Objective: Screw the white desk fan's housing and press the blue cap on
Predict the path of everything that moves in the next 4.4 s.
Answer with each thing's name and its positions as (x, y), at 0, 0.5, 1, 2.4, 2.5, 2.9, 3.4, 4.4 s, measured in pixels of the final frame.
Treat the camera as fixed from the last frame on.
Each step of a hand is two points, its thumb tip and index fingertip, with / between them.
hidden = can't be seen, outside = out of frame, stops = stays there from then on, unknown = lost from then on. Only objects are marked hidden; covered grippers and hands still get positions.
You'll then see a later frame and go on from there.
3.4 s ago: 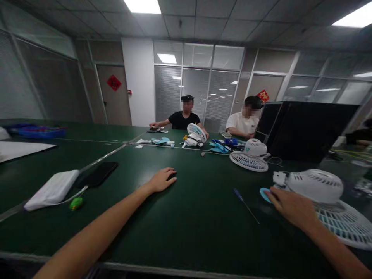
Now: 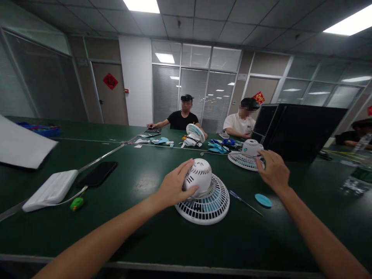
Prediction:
blue-handled screwdriver: (244, 201) (244, 201) (244, 201) (244, 201) (244, 201) (244, 201) (244, 201) (222, 144)
left hand: (197, 188)/(195, 162) (199, 186)/(198, 166) (211, 183)/(201, 159) (208, 180)/(204, 164) (207, 180)/(204, 163) (207, 181)/(203, 163) (207, 181)/(203, 163) (210, 177)/(208, 162)

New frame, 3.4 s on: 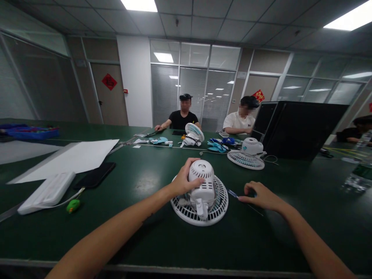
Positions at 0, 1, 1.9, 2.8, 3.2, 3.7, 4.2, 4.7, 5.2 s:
blue-handled screwdriver: (242, 200) (216, 144) (219, 150) (212, 147) stops
left hand: (205, 181)/(200, 162) (208, 177)/(205, 162) (209, 179)/(207, 173) (208, 178)/(205, 173) (207, 178)/(204, 172) (207, 178)/(201, 170) (207, 178)/(203, 171) (208, 178)/(204, 172) (207, 179)/(204, 175)
right hand: (239, 196)/(246, 197) (215, 140)/(212, 139) (218, 147)/(216, 146) (211, 143)/(209, 143) (209, 144)/(208, 143) (210, 146)/(208, 144) (211, 145)/(209, 144) stops

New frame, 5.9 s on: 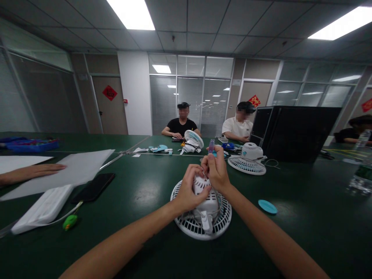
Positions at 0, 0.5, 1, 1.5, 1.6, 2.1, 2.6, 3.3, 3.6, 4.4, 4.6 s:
left hand: (208, 187)/(204, 180) (207, 178)/(202, 183) stops
right hand: (208, 153)/(207, 151) (204, 154)/(203, 153) (204, 141)/(202, 144) (202, 148)/(198, 139) (201, 148)/(200, 142) (204, 145)/(201, 142) (204, 146)/(201, 143) (205, 146)/(207, 145) (206, 146)/(205, 145) (204, 147)/(211, 144) (206, 144)/(213, 142)

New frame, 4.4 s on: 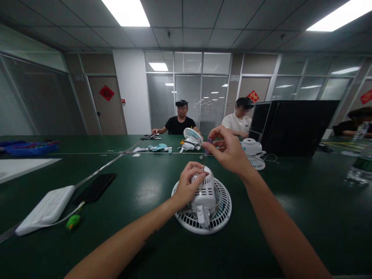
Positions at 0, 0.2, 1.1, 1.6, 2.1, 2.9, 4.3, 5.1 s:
blue round cap: hidden hidden hidden (267, 200) (245, 175) (203, 170) stops
blue-handled screwdriver: (207, 155) (207, 154) (240, 209) (238, 212) stops
left hand: (205, 174)/(208, 176) (205, 174)/(208, 177) (205, 174)/(208, 177) (206, 174)/(206, 178) (204, 176)/(201, 166) (209, 181)/(197, 159) (205, 174)/(203, 166) (204, 170)/(204, 166)
right hand: (202, 144)/(210, 141) (204, 141)/(211, 138) (228, 194)/(231, 192) (257, 198)/(260, 188) (244, 180)/(242, 171) (201, 177)/(194, 168) (207, 168)/(203, 169) (200, 184)/(206, 164)

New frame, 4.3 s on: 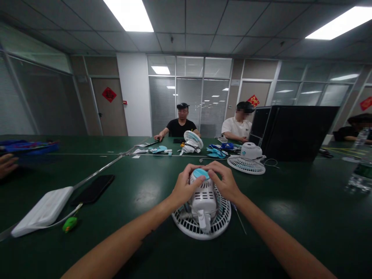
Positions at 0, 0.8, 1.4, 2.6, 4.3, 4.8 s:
white desk fan: (202, 205) (201, 205) (201, 206) (201, 204) (291, 199) (286, 195)
blue round cap: (200, 174) (200, 174) (200, 174) (201, 172) (286, 170) (287, 169)
left hand: (204, 177)/(202, 170) (204, 173)/(204, 170) (202, 175)/(209, 169) (197, 165)/(203, 166) (193, 193)/(194, 188) (192, 193)/(193, 188)
right hand: (206, 172)/(202, 173) (199, 188)/(205, 168) (200, 188)/(207, 167) (196, 184)/(197, 160) (282, 165)/(295, 170) (281, 163)/(288, 171)

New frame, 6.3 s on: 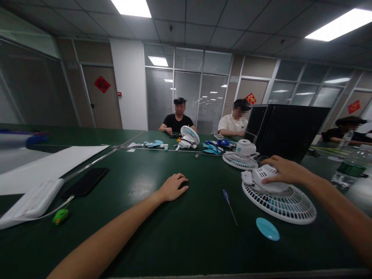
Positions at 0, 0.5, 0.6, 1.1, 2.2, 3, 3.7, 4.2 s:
white desk fan: (275, 191) (261, 174) (259, 167) (248, 168) (189, 201) stops
blue-handled screwdriver: (229, 205) (229, 205) (229, 205) (229, 205) (229, 205) (239, 202) (264, 185) (259, 180)
left hand: (188, 186)/(189, 181) (188, 187)/(189, 181) (187, 187)/(188, 181) (188, 187)/(189, 181) (175, 154)/(183, 156) (196, 181)/(195, 169) stops
right hand: (262, 178)/(260, 164) (265, 169)/(270, 158) (265, 164)/(273, 157) (264, 167)/(262, 170) (183, 199)/(180, 170) (224, 186)/(230, 192) (259, 187)/(262, 188) (250, 182)/(252, 181)

